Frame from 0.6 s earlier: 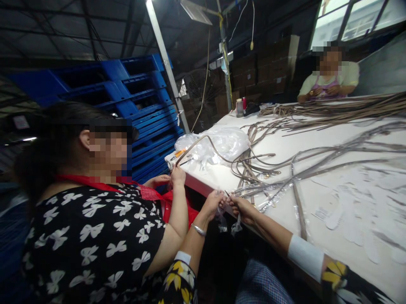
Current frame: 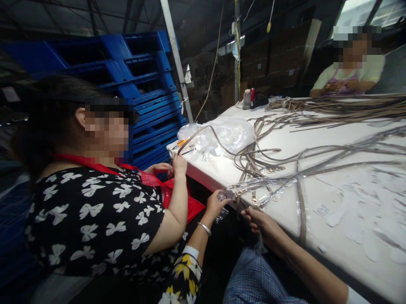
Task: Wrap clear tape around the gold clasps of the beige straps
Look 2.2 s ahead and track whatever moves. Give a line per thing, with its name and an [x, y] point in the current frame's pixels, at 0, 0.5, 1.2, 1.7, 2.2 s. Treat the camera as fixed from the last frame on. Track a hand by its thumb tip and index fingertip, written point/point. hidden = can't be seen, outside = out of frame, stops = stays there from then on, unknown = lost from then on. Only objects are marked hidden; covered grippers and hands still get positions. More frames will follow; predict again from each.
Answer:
beige strap with gold clasps: [246, 208] [246, 207] [243, 208] [240, 209] [237, 204]
clear plastic wrapping film: [223, 209] [225, 208] [227, 214] stops
left hand: [229, 198]/[225, 193] [234, 198]/[232, 195] [236, 196]/[234, 205] [235, 201]/[235, 209] [233, 202]/[233, 209]

